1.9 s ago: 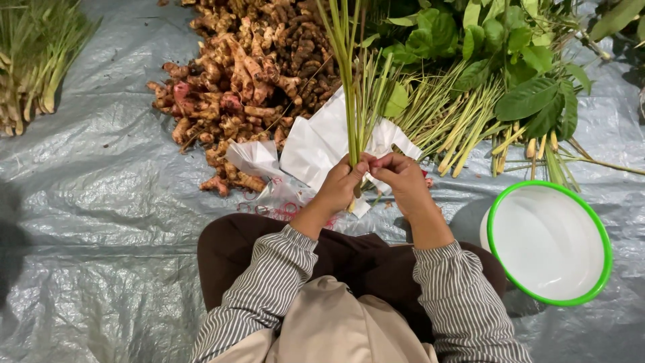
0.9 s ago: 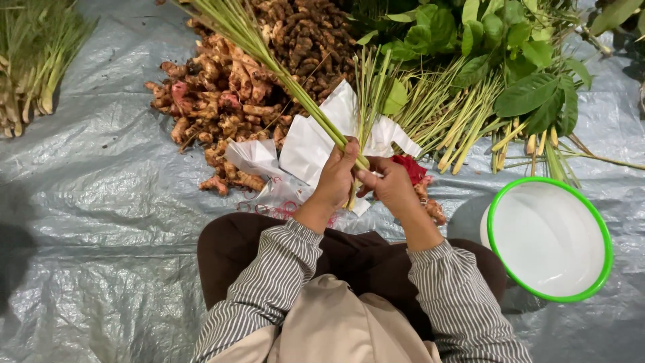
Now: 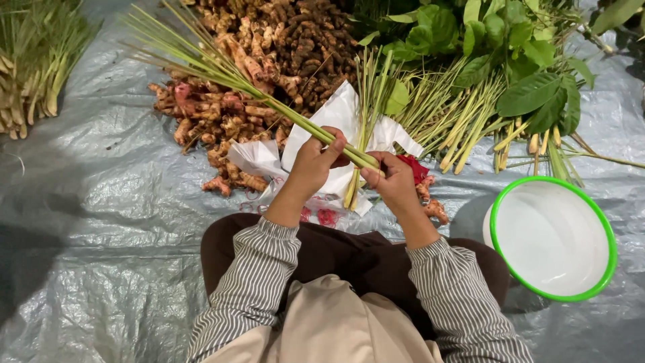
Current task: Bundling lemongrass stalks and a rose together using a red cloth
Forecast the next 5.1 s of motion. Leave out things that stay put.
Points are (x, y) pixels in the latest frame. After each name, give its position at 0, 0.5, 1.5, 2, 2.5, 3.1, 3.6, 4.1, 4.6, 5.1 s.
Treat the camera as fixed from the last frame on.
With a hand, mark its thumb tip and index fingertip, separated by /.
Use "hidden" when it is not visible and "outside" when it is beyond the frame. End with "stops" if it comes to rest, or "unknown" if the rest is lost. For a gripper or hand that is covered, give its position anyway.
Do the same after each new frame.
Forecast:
small lemongrass bundle: (268, 101) (285, 142) (282, 156) (288, 156) (281, 168) (303, 155) (278, 138) (285, 150) (309, 165) (298, 153)
left hand: (342, 138)/(344, 140) (361, 146)/(361, 147) (371, 153)/(368, 151) (381, 163)/(385, 157) (340, 137)/(341, 132) (361, 151)/(360, 147) (376, 163)/(375, 157) (368, 152)/(355, 143) (352, 144)/(349, 139) (365, 165)/(361, 156)
right hand: (360, 169)/(366, 155) (398, 152)/(393, 147) (381, 159)/(381, 174) (376, 169)/(375, 165) (399, 171)/(397, 195) (439, 156)/(417, 142) (430, 159)/(414, 145) (367, 181)/(365, 193) (423, 174)/(413, 196) (443, 162)/(416, 143)

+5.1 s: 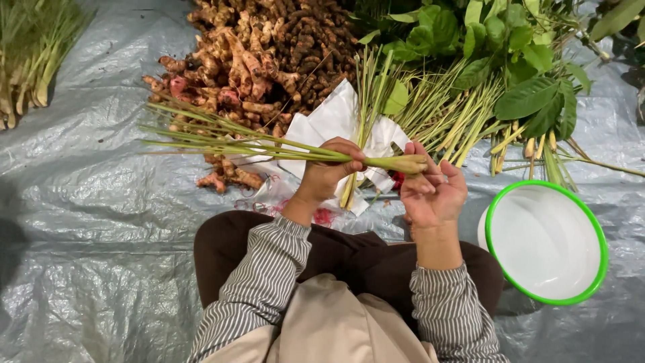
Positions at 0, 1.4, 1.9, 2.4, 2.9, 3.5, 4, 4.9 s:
small lemongrass bundle: (297, 151) (363, 100) (342, 104) (359, 101) (330, 101) (324, 105) (331, 105) (353, 103)
left hand: (365, 166)/(362, 156) (367, 167)/(382, 175) (355, 145)/(368, 157) (377, 167)/(373, 148) (330, 124)/(343, 124) (332, 125)/(344, 132) (343, 139)/(359, 147) (353, 165)/(347, 159)
right hand: (443, 164)/(416, 145) (358, 178)/(354, 188) (345, 186)/(348, 192) (347, 183)/(353, 181) (348, 184)/(336, 185) (372, 176)/(343, 174) (391, 182)/(359, 181) (337, 178)/(339, 180)

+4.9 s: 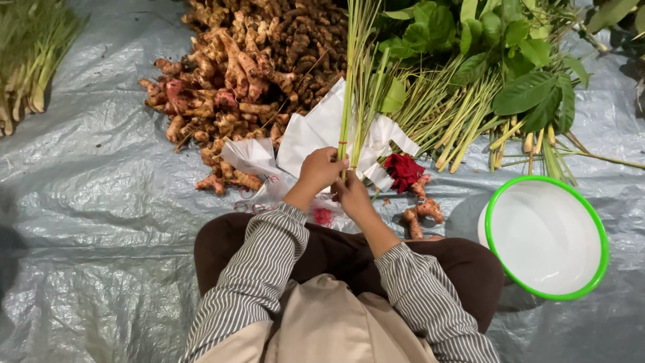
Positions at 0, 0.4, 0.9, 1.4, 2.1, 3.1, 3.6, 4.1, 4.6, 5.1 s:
small lemongrass bundle: (348, 101) (347, 109) (340, 116) (339, 104) stops
red cloth: (403, 171) (393, 159) (427, 159) (430, 193) (430, 147) (386, 158) (370, 165) (393, 165) (411, 149) (370, 160)
long leafy lemongrass stalk: hidden hidden hidden hidden hidden (371, 86) (414, 71) (438, 108) (422, 91) (430, 100)
left hand: (350, 163)/(344, 158) (348, 172)/(338, 169) (331, 167)/(327, 158) (332, 168)/(334, 161) (337, 168)/(339, 163) (353, 170)/(355, 162) (377, 186)/(375, 187) (381, 204)/(381, 204) (376, 183)/(385, 188) (370, 178)/(375, 191)
right hand: (334, 177)/(336, 179) (390, 164)/(400, 149) (441, 147)/(439, 143) (420, 170)/(438, 177) (443, 129)/(442, 140) (426, 143)/(403, 150) (368, 169)/(376, 162) (401, 148)/(407, 148) (447, 148)/(428, 139) (386, 170)/(374, 166)

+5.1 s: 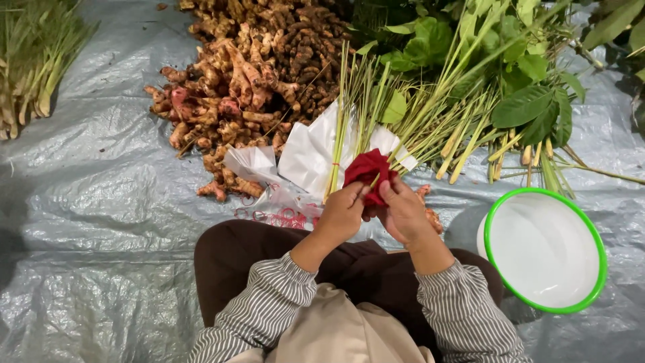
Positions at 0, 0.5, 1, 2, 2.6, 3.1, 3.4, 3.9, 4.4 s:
red cloth: (369, 173) (392, 175) (428, 165) (362, 186) (345, 209) (353, 214) (344, 207) (354, 208) (367, 175)
long leafy lemongrass stalk: (428, 116) (425, 130) (426, 177) (322, 99) (304, 110) (325, 111) (315, 109) (332, 108) (413, 121)
left hand: (368, 190)/(373, 203) (366, 221)/(372, 234) (369, 252)/(376, 267) (358, 182)/(357, 171) (346, 160)/(352, 146) (360, 167)/(370, 153) (348, 154)/(353, 131) (347, 156)/(359, 159) (379, 195)/(371, 201)
right hand: (385, 182)/(373, 178) (401, 172)/(398, 171) (446, 152)/(438, 154) (364, 184)/(364, 186) (350, 195)/(350, 207) (358, 198)/(356, 212) (345, 199)/(346, 203) (353, 197)/(356, 207) (387, 176)/(379, 182)

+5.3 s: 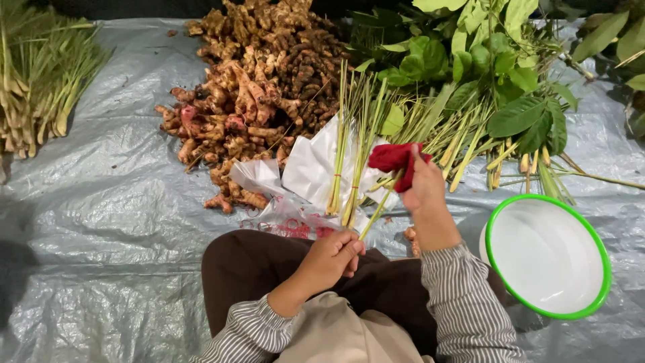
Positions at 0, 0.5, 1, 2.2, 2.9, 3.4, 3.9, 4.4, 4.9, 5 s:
red cloth: (397, 161) (447, 148) (364, 179) (360, 199) (363, 194) (365, 181) (412, 170) (441, 166) (472, 163) (477, 164)
long leafy lemongrass stalk: (405, 166) (394, 203) (335, 119) (344, 120) (353, 122) (390, 147) (404, 191) (403, 212) (404, 229) (359, 234)
left hand: (359, 240)/(362, 253) (330, 272)/(329, 283) (349, 177)/(350, 176) (357, 158)/(361, 162) (359, 165)/(368, 175) (371, 204)/(374, 216) (358, 249)/(359, 262) (355, 258)/(355, 269) (348, 280)/(350, 289) (339, 265)/(349, 262)
right hand: (413, 148)/(412, 158) (472, 146)/(454, 143) (389, 172)/(371, 178) (369, 184)/(360, 196) (370, 181)/(362, 179) (378, 179)/(373, 184) (428, 156)/(425, 167) (465, 155)/(449, 158) (503, 164)/(481, 160) (500, 163)/(485, 156)

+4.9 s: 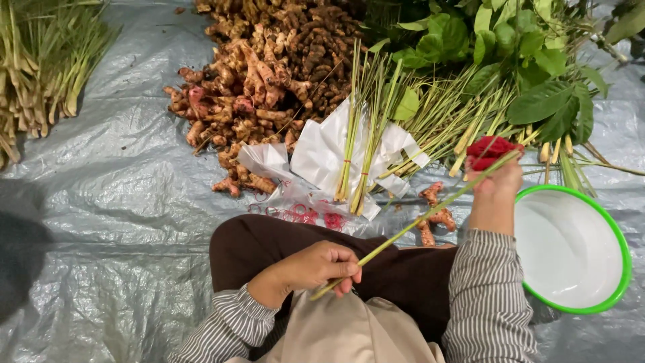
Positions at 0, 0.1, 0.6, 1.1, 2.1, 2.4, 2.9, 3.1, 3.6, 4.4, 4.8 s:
red cloth: (492, 151) (498, 153) (354, 189) (372, 177) (407, 163) (388, 176) (378, 181) (378, 183) (375, 169) (383, 161) (403, 163)
long leafy lemongrass stalk: (418, 220) (371, 223) (354, 108) (314, 98) (322, 99) (343, 106) (354, 100) (359, 99) (350, 93) (351, 93) (393, 104)
thin lemongrass stalk: hidden hidden hidden hidden hidden hidden hidden hidden (434, 99) (436, 78) (438, 129)
left hand: (358, 269)/(360, 278) (349, 254)/(360, 251) (353, 151)/(361, 148) (346, 139)/(349, 134) (344, 140)/(346, 137) (349, 150)/(354, 146) (351, 154)/(356, 153) (353, 160)/(360, 156) (358, 160)/(357, 156) (366, 153)/(359, 155) (377, 194)/(368, 199)
right hand: (526, 153)/(502, 149) (523, 153)/(507, 144) (358, 182)/(354, 191) (387, 161)/(374, 168) (417, 152)/(411, 156) (388, 178)/(390, 167) (377, 187)/(377, 179) (378, 184)/(382, 185) (372, 168)/(377, 165) (404, 151)/(387, 147) (409, 147)/(439, 143)

